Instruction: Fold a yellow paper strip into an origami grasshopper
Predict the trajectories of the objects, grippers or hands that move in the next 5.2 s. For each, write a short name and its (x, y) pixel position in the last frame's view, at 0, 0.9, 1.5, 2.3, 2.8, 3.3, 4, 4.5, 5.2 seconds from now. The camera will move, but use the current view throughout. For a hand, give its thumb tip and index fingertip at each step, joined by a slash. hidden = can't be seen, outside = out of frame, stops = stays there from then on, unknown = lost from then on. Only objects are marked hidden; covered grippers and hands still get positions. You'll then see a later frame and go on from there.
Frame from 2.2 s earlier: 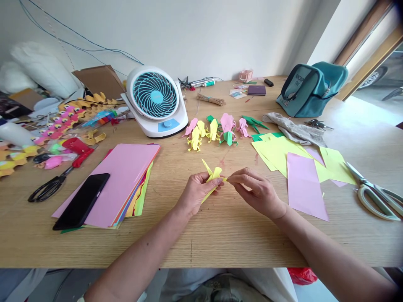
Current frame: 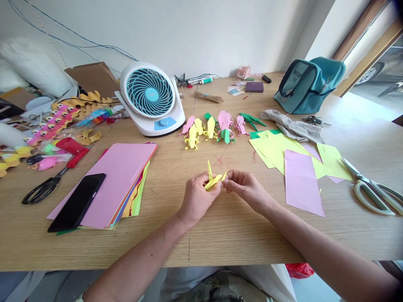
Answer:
left hand: (218, 183)/(218, 185) (226, 184)/(220, 185) (221, 181)/(218, 185) (226, 184)/(223, 189) (227, 185)/(222, 190) (223, 183)/(223, 183) (220, 182)/(219, 186) (221, 185)/(219, 186) (222, 187)/(222, 181)
right hand: (220, 183)/(224, 185) (224, 181)/(226, 184) (228, 176)/(229, 175) (233, 183)/(223, 182) (230, 183)/(224, 183) (229, 183)/(226, 188) (227, 186)/(224, 189) (224, 184)/(222, 185) (229, 181)/(227, 186)

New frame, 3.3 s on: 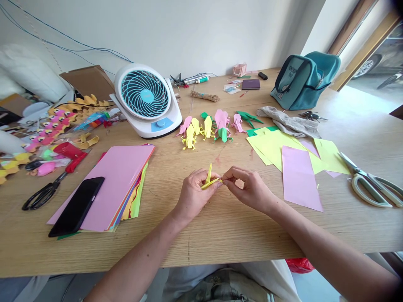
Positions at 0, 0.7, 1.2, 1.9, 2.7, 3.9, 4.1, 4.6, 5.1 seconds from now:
left hand: (221, 182)/(220, 182) (217, 181)/(217, 185) (219, 184)/(217, 185) (220, 186)/(220, 180) (221, 186)/(218, 180) (222, 181)/(218, 185) (225, 180)/(221, 182) (220, 176)/(215, 173) (221, 177)/(216, 177)
right hand: (226, 182)/(223, 186) (225, 185)/(222, 187) (222, 183)/(220, 184) (226, 180)/(225, 185) (224, 184)/(228, 189) (221, 188)/(220, 177) (219, 186)/(218, 178) (222, 178)/(222, 166) (221, 178)/(224, 180)

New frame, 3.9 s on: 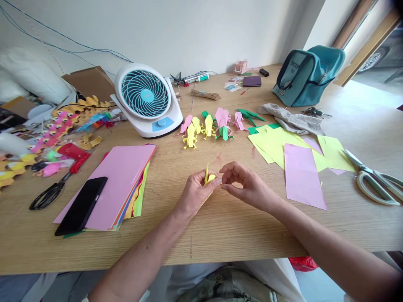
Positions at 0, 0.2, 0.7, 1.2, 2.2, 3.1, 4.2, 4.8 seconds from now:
yellow origami grasshopper: (210, 179) (210, 180) (214, 177) (218, 177) (224, 179) (228, 179) stops
left hand: (223, 180)/(219, 183) (226, 179)/(222, 180) (221, 174)/(216, 171) (222, 176)/(217, 176) (225, 177)/(219, 175) (220, 176)/(217, 173) (215, 183)/(224, 182) (220, 180)/(220, 180)
right hand: (223, 187)/(221, 176) (220, 184)/(220, 176) (223, 176)/(223, 165) (221, 176)/(225, 178) (221, 176)/(222, 179) (223, 173)/(225, 180) (222, 179)/(223, 183) (222, 179)/(225, 184)

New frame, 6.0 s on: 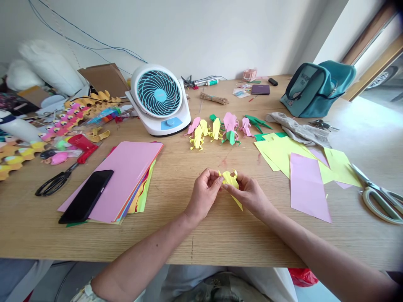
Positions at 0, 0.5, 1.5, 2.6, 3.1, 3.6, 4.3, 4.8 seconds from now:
left hand: (225, 177)/(221, 179) (228, 178)/(223, 178) (224, 177)/(220, 171) (220, 181)/(228, 181) (220, 180)/(226, 181) stops

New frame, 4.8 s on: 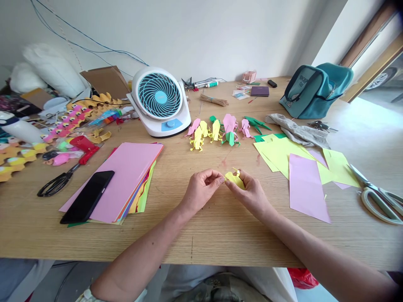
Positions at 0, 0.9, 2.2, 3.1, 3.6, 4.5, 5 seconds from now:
yellow origami grasshopper: (234, 180) (228, 186) (224, 187) (225, 182) (223, 179) (221, 185) (223, 179)
left hand: (225, 177)/(224, 182) (223, 173)/(220, 178) (222, 176)/(222, 177) (214, 180)/(211, 183) (212, 180)/(212, 182) (216, 183)/(215, 190) (221, 182)/(220, 184)
right hand: (223, 180)/(230, 184) (235, 175)/(232, 164) (231, 177)/(235, 183) (234, 177)/(233, 177) (232, 182)/(230, 180) (233, 183)/(228, 184) (230, 182)/(226, 181)

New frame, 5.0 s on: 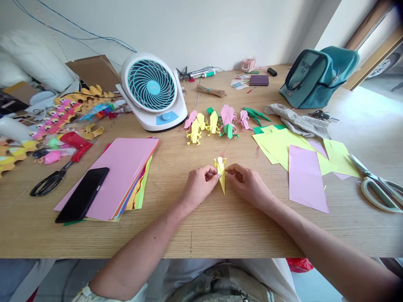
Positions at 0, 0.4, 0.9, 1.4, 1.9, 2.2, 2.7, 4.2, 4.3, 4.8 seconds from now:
yellow origami grasshopper: (221, 173) (229, 170) (225, 167) (223, 169) (221, 168) (221, 165) (218, 161) (212, 145) (209, 141) (212, 131)
large white-handled scissors: (373, 183) (373, 183) (373, 183) (373, 183) (373, 183) (373, 183) (373, 183) (283, 150) (261, 156) (238, 177)
left hand: (219, 176)/(219, 178) (229, 179)/(230, 179) (223, 175)/(225, 178) (222, 170)/(216, 175) (224, 170)/(217, 176) (223, 170)/(217, 175) (225, 173)/(218, 175) (220, 154)/(214, 157) (217, 152)/(212, 154) (221, 140)/(217, 145)
right hand: (228, 176)/(224, 175) (228, 171)/(227, 173) (229, 168)/(228, 179) (229, 168)/(229, 180) (224, 172)/(226, 180) (221, 176)/(226, 183) (222, 173)/(226, 181) (264, 160)/(260, 167) (253, 162)/(255, 174) (236, 182)/(229, 185)

